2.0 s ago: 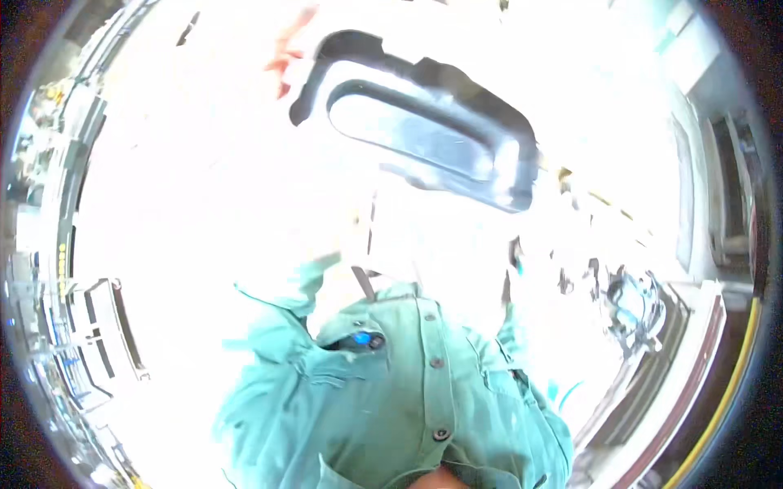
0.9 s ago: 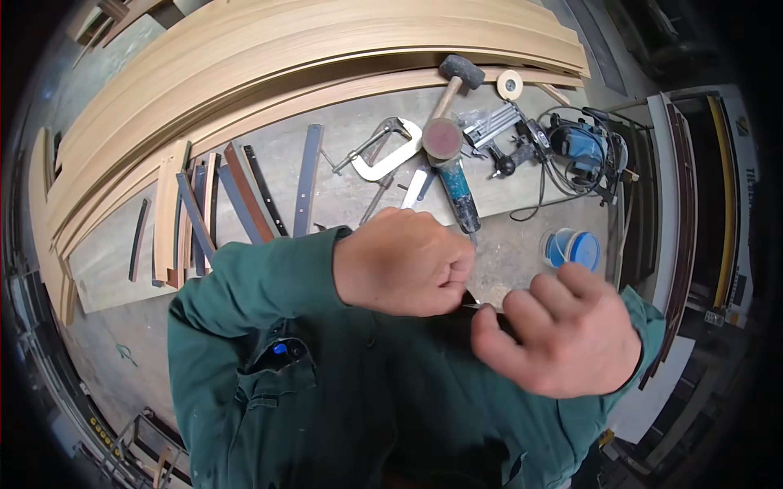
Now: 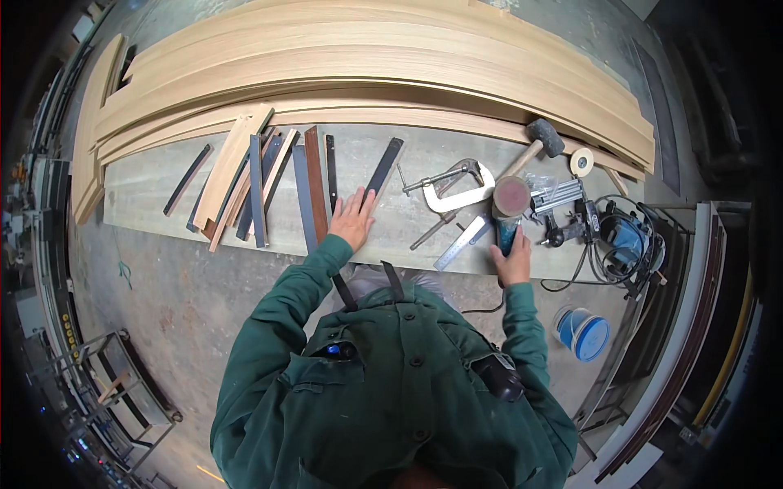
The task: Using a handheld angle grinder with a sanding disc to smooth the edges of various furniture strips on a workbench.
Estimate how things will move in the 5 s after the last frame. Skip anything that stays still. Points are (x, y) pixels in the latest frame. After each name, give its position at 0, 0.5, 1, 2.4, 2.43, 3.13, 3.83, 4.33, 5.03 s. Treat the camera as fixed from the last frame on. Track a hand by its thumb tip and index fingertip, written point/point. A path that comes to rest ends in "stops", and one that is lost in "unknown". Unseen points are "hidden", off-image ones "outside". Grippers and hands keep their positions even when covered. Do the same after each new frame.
teal angle grinder: (508, 222) (501, 236) (437, 208) (444, 222) (440, 224) (378, 244) (397, 231) (381, 240) (387, 236)
wide blue-grey strip with black edge: (380, 175) (333, 175) (320, 185) (329, 228) (325, 235) (308, 269) stops
reddish-brown wood strip: (316, 183) (289, 186) stops
blue-grey laminated strip: (303, 198) (278, 186) stops
thin wood strip with black face: (332, 174) (314, 168) (313, 179) stops
left hand: (370, 219)/(370, 188) (325, 212)/(328, 183) (449, 275)/(432, 241) (338, 245)/(324, 230) (337, 254)/(323, 239) (335, 275)/(321, 254) stops
right hand: (496, 247)/(524, 225) (497, 237)/(501, 224) (423, 215)/(426, 207) (438, 225)/(439, 219) (432, 231)/(434, 220) (362, 258)/(382, 222) (376, 237)/(394, 212) (367, 254)/(385, 218) (370, 247)/(387, 219)

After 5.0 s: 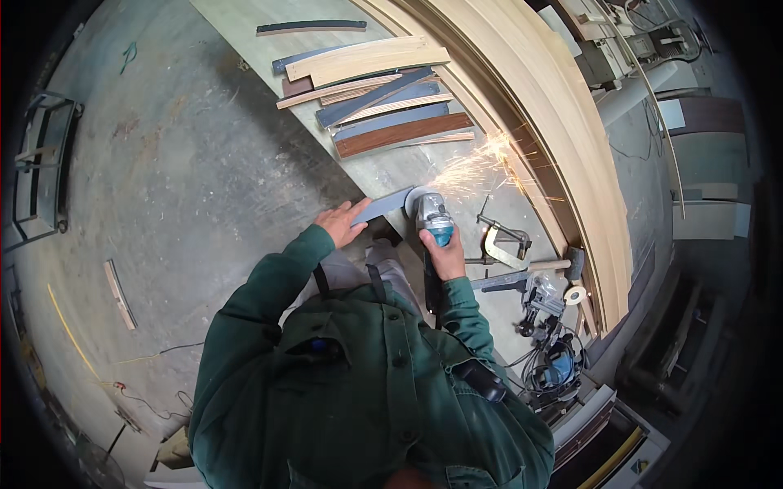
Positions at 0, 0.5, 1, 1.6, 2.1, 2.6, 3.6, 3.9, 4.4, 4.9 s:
teal angle grinder: (437, 236) (445, 230) (442, 229) (448, 230) (478, 255) (472, 249) (464, 227) (463, 226) (462, 226) (473, 230)
wide blue-grey strip with black edge: (372, 210) (373, 208) (374, 209) (374, 208) (353, 200) (387, 189) stops
left hand: (363, 226)/(367, 199) (362, 226)/(367, 200) (364, 225)/(369, 199) (364, 226)/(367, 200) (362, 203)/(357, 192) (385, 212)/(388, 179) (372, 203)/(383, 180) stops
right hand: (423, 235)/(443, 223) (431, 226)/(450, 215) (429, 225)/(450, 214) (435, 224)/(454, 217) (479, 244)/(485, 241) (467, 238)/(477, 233) (455, 221)/(470, 216) unknown

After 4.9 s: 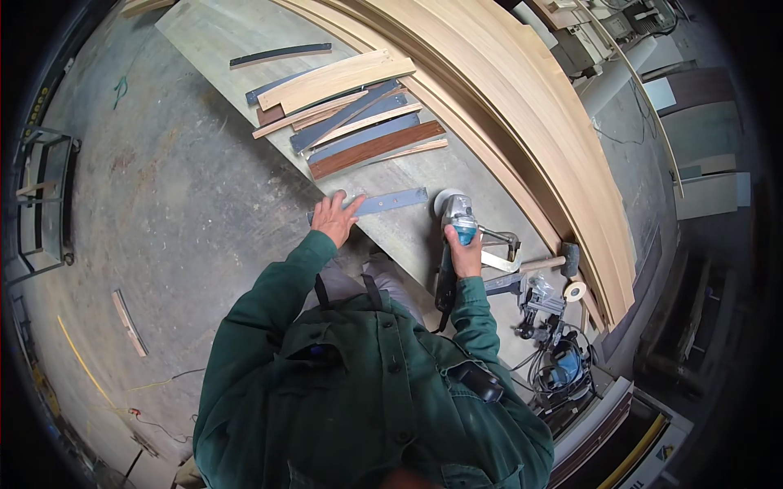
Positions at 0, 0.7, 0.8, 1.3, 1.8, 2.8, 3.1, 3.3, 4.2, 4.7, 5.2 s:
teal angle grinder: (459, 237) (476, 227) (481, 224) (456, 258) (460, 234) (408, 238) (411, 237) (418, 235) (417, 232) (421, 228) (455, 251)
wide blue-grey strip with black edge: (369, 205) (317, 151) (288, 108) (247, 45) stops
narrow grey strip with black edge: (280, 53) (280, 53) (280, 53) (285, 63) (284, 98) (342, 237) (344, 233) (347, 229) (349, 228) (346, 229) (347, 220)
left hand: (355, 219)/(363, 196) (297, 187)/(288, 164) (273, 144)/(264, 123) (275, 75)/(276, 51) (268, 124)/(263, 108) (339, 253)/(334, 231) (339, 249)/(333, 227) (339, 248)/(333, 226) (340, 247)/(335, 226) (339, 248)/(333, 227) (354, 220)/(354, 217)
right hand: (447, 228)/(461, 225) (496, 205)/(481, 205) (508, 208)/(486, 204) (493, 255)/(468, 238) (488, 223)/(458, 209) (394, 237)/(405, 235) (398, 235)/(409, 235) (405, 228)/(415, 229) (402, 225)/(411, 227) (411, 222)/(418, 224) (458, 241)/(454, 242)

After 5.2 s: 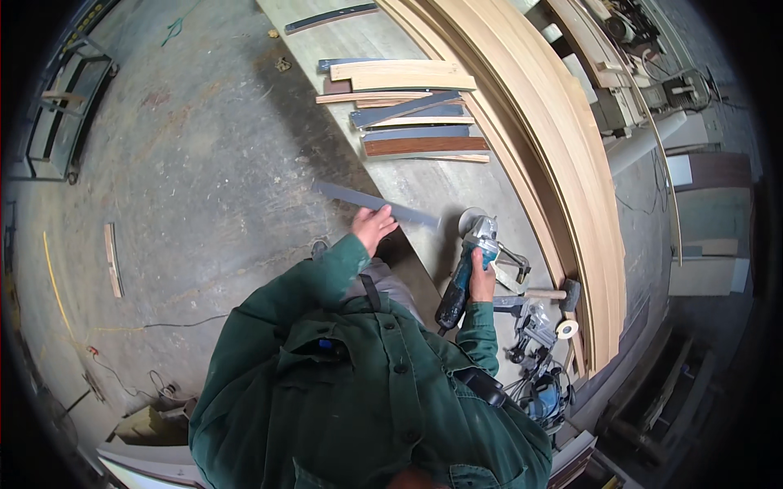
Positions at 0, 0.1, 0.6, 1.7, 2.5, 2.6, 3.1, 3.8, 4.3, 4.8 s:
teal angle grinder: (471, 259) (476, 264) (474, 267) (447, 236) (442, 232) (442, 231) (456, 233) (467, 228) (485, 240) (476, 249)
narrow grey strip with black edge: (378, 205) (390, 197) (404, 181) (382, 220) (373, 225) (373, 225) (387, 219) (383, 219) (343, 50) (340, 29)
left hand: (386, 206)/(385, 204) (401, 199)/(401, 201) (372, 193)/(376, 170) (364, 227)/(358, 243) (365, 227)/(360, 243) (366, 227)/(360, 243) (367, 228)/(360, 244) (360, 230)/(354, 246) (326, 72)/(317, 77) (367, 82)/(368, 67)
right hand: (477, 250)/(471, 252) (481, 254)/(474, 255) (479, 259)/(476, 258) (440, 229)/(444, 233) (432, 225)/(441, 231) (433, 224)/(441, 231) (449, 219)/(451, 229) (466, 214)/(464, 221) (504, 229)/(484, 230) (496, 242)/(479, 243)

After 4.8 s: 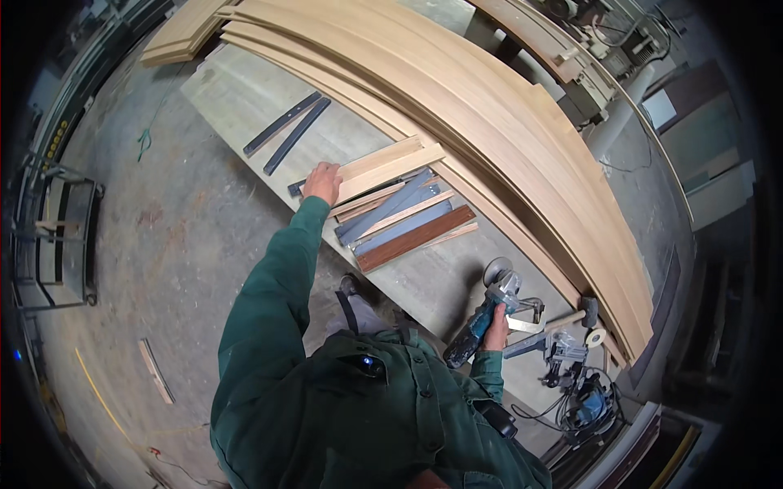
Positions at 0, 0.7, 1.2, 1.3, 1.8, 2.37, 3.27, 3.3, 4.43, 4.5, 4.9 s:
teal angle grinder: (487, 312) (488, 303) (453, 311) (449, 307) (457, 305) (439, 309) (446, 298) (446, 298) (471, 304) (478, 309) (496, 330)
wide pale wood strip: (366, 164) (391, 277) (385, 304) (384, 302) (385, 302) (385, 302) (385, 302) (384, 302) (387, 304) (384, 302) (382, 294)
left hand: (341, 180)/(337, 163) (367, 311)/(353, 284) (365, 331)/(356, 304) (366, 330)/(357, 303) (366, 329)/(358, 302) (367, 328)/(359, 301) (368, 327)/(360, 300) (367, 327)/(360, 300) (368, 330)/(355, 307) (366, 332)/(357, 311) (407, 290)/(408, 287)
right hand: (503, 302)/(489, 303) (489, 301)/(485, 298) (444, 312)/(452, 301) (440, 310)/(449, 298) (447, 304)/(457, 297) (428, 311)/(441, 297) (435, 299)/(446, 289) (434, 299)/(446, 289) (464, 297)/(470, 294) (474, 300)/(478, 297) (500, 320)/(498, 317)

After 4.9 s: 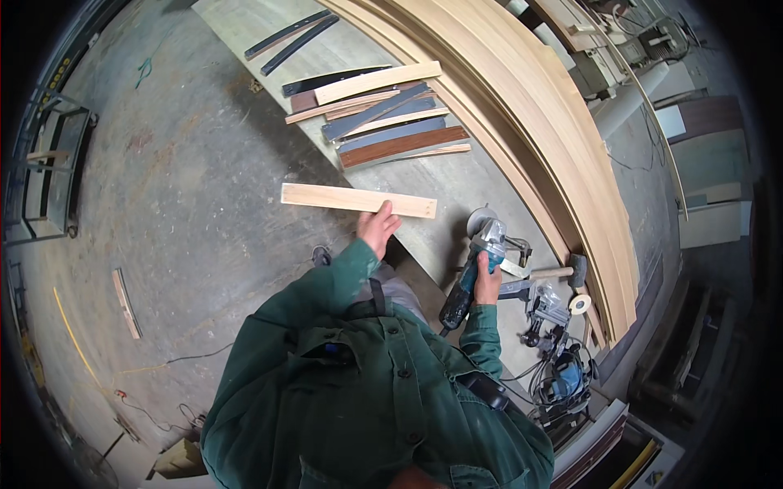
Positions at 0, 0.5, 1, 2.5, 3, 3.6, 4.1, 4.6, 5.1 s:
teal angle grinder: (478, 263) (471, 257) (451, 242) (451, 240) (461, 238) (448, 232) (448, 231) (485, 231) (473, 244)
wide pale wood strip: (360, 200) (400, 198) (382, 218) (382, 219) (383, 219) (378, 220) (378, 220) (353, 181) (303, 54)
left hand: (386, 203)/(388, 202) (361, 223)/(364, 189) (345, 248)/(350, 215) (346, 251)/(351, 218) (344, 250)/(350, 218) (345, 250)/(351, 218) (343, 250)/(349, 218) (316, 221)/(309, 190) (337, 92)/(337, 68)
right hand: (484, 250)/(482, 251) (470, 248)/(472, 249) (442, 239)/(450, 235) (441, 236)/(451, 234) (453, 229)/(461, 230) (438, 227)/(450, 225) (440, 230)/(450, 226) (497, 213)/(486, 217) (505, 235)/(477, 230)

